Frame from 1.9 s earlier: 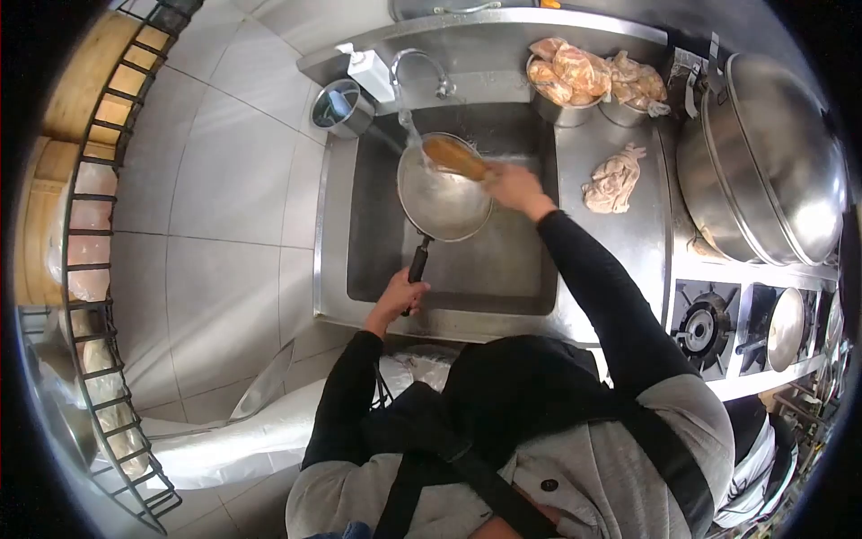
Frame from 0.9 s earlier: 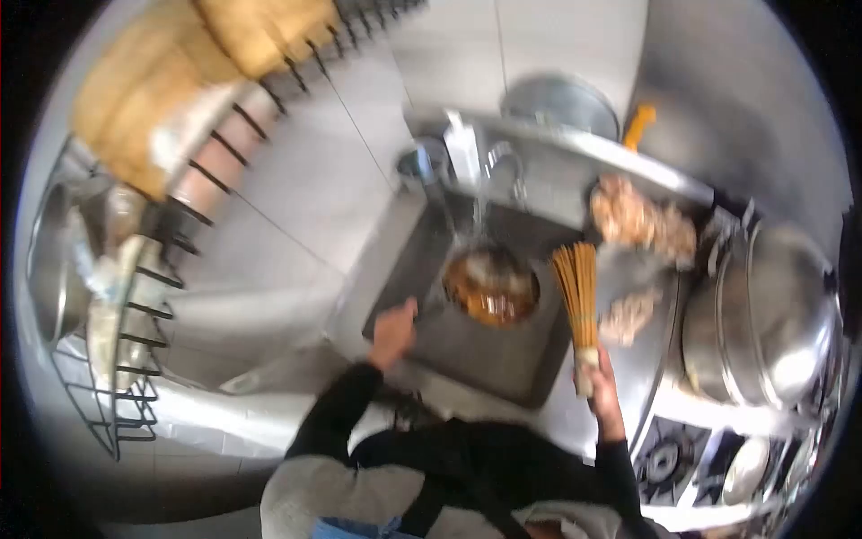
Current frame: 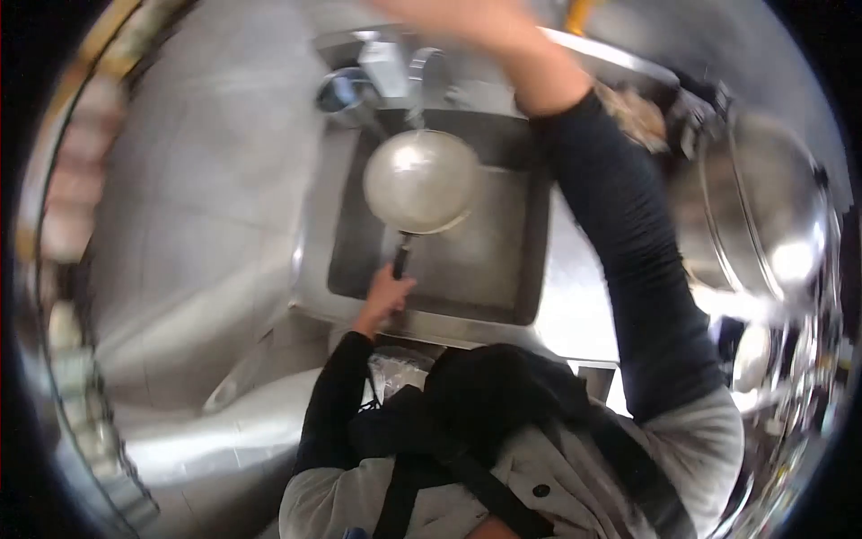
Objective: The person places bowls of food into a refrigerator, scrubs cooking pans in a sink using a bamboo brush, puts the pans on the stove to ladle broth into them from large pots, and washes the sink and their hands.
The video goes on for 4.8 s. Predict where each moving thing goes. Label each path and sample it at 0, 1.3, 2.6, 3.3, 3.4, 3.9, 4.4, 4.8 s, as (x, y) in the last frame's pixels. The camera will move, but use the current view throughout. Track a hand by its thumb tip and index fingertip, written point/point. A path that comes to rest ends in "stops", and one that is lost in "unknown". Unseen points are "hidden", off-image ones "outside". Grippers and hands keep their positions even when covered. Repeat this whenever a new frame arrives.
frying pan with black handle and scorched underside: hidden (458, 191) (423, 176) (402, 176) (404, 170) (421, 177) (426, 192) (445, 185)
crumpled beige cloth: hidden (632, 290) (613, 203) stops

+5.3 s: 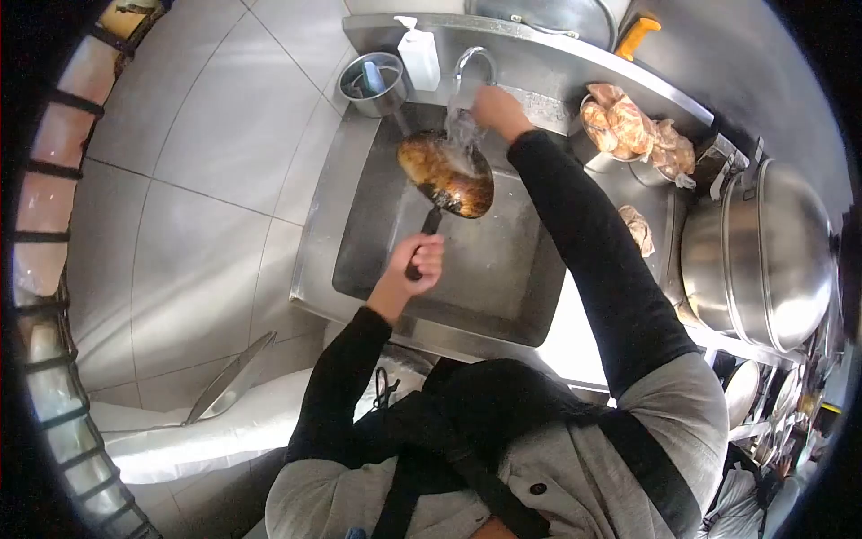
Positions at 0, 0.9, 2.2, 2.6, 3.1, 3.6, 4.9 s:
frying pan with black handle and scorched underside: (446, 174) (501, 244) (745, 468) (786, 481) (776, 432) (769, 420) (774, 425)
left hand: (433, 239)/(425, 246) (428, 317)/(434, 336) (661, 458)/(662, 451) (698, 475)/(723, 458) (564, 419)/(563, 413) (555, 439)/(556, 439) (546, 348)/(534, 332)
right hand: (469, 114)/(478, 113) (535, 274)/(531, 257) (669, 469)/(665, 455) (751, 442)/(745, 442) (745, 426)/(739, 429) (747, 405)/(748, 408) (591, 466)/(589, 467)

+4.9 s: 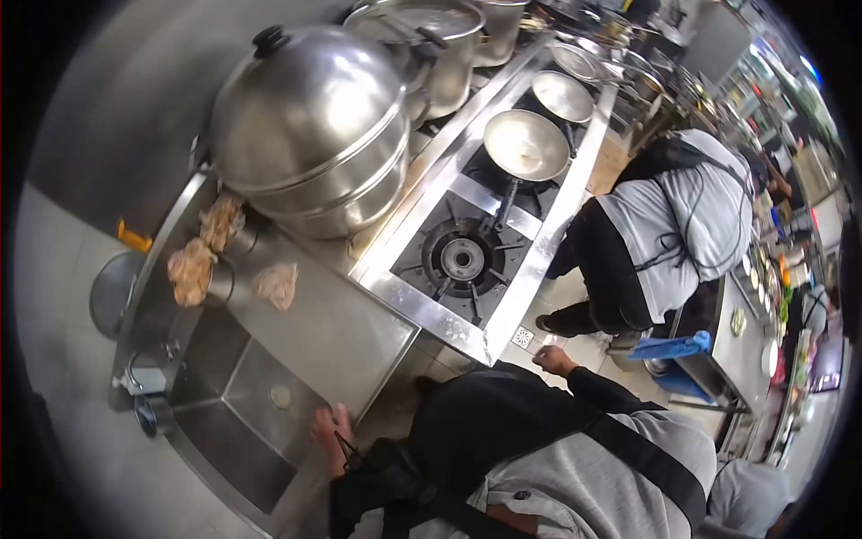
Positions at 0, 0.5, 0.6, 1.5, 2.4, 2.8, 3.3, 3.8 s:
long steel ladle with wooden grip: (411, 27) (411, 27) (411, 27) (400, 16) (480, 23) (485, 12) (471, 19) (559, 42)
left hand: (332, 407)/(323, 408) (339, 415)/(323, 413) (341, 418)/(325, 417) (353, 412)/(327, 416) (357, 415)/(328, 416) (357, 416)/(327, 416) (356, 416)/(326, 415) (370, 367)/(368, 364)
right hand: (531, 360)/(536, 359) (491, 217)/(519, 218) (491, 211)/(518, 206) (406, 27)/(405, 24) (542, 40)/(526, 34) (516, 33)/(519, 38) (491, 6)/(499, 8) (600, 38)/(602, 46)

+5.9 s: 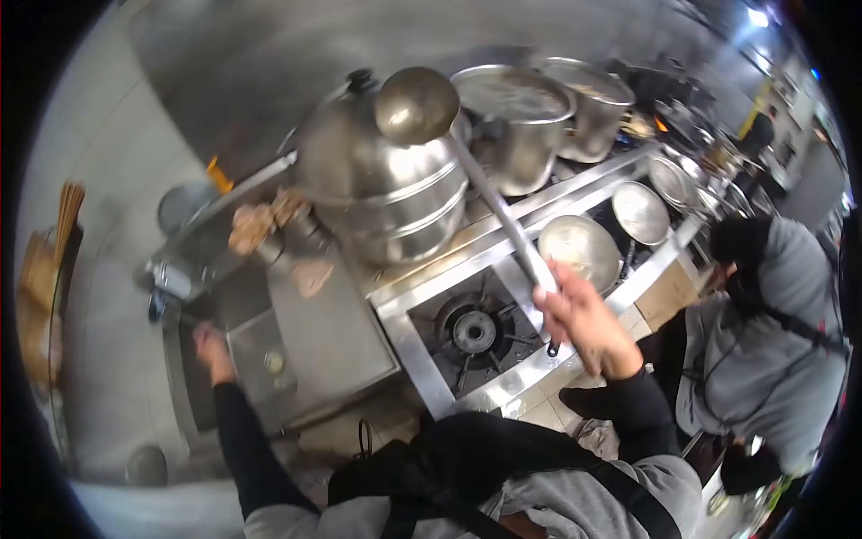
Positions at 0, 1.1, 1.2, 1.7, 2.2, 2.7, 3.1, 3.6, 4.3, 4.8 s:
long steel ladle with wooden grip: (485, 189) (621, 130) (639, 154) (622, 305) (644, 212) (562, 124) (596, 114) (639, 252) (629, 307) (474, 326)
left hand: (203, 330)/(201, 323) (217, 392)/(191, 402) (221, 394)/(196, 403) (233, 391)/(207, 399) (238, 409)/(215, 420) (249, 442)/(223, 450) (247, 441)/(224, 452) (262, 366)/(234, 364) (477, 273)/(477, 268) (372, 271)/(368, 263)
right hand: (540, 292)/(533, 269) (651, 129)/(656, 140) (675, 163)/(679, 178) (623, 335)/(625, 321) (652, 274)/(645, 256) (571, 127)/(575, 132) (617, 108)/(625, 114) (661, 265)/(664, 276) (629, 359)/(629, 345) (539, 406)/(523, 379)

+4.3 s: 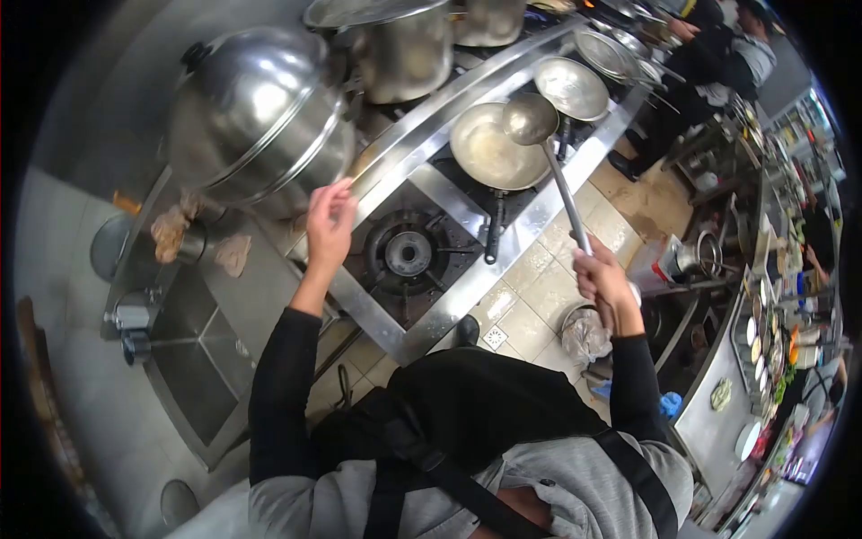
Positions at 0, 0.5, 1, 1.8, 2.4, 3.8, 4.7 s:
long steel ladle with wooden grip: (563, 191) (358, 260) (210, 329) hidden hidden hidden hidden
left hand: (353, 198)/(353, 192) (249, 237)/(247, 229) (178, 398)/(179, 396) (246, 449)/(228, 459) (215, 415)/(206, 418) (262, 365)/(263, 358) (282, 340)/(282, 331)
right hand: (576, 255)/(575, 237) (452, 341)/(432, 308) (277, 360)/(269, 328) outside outside (230, 309)/(226, 308) (229, 309)/(225, 307)

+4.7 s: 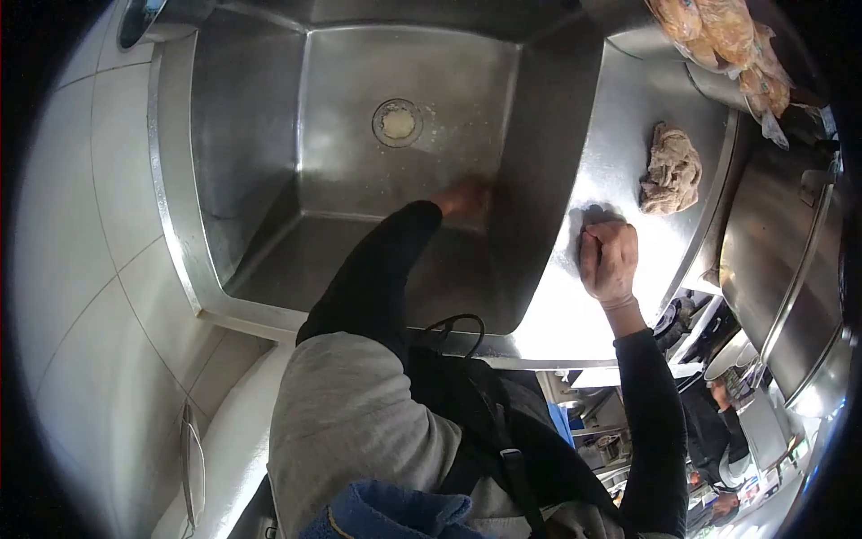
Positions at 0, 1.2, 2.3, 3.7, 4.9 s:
left hand: (477, 196)/(482, 177) (446, 113)/(434, 82) unknown
right hand: (589, 233)/(592, 228) (591, 233)/(594, 228) (598, 243)/(601, 241) (597, 245)/(603, 243) (599, 248)/(607, 246)

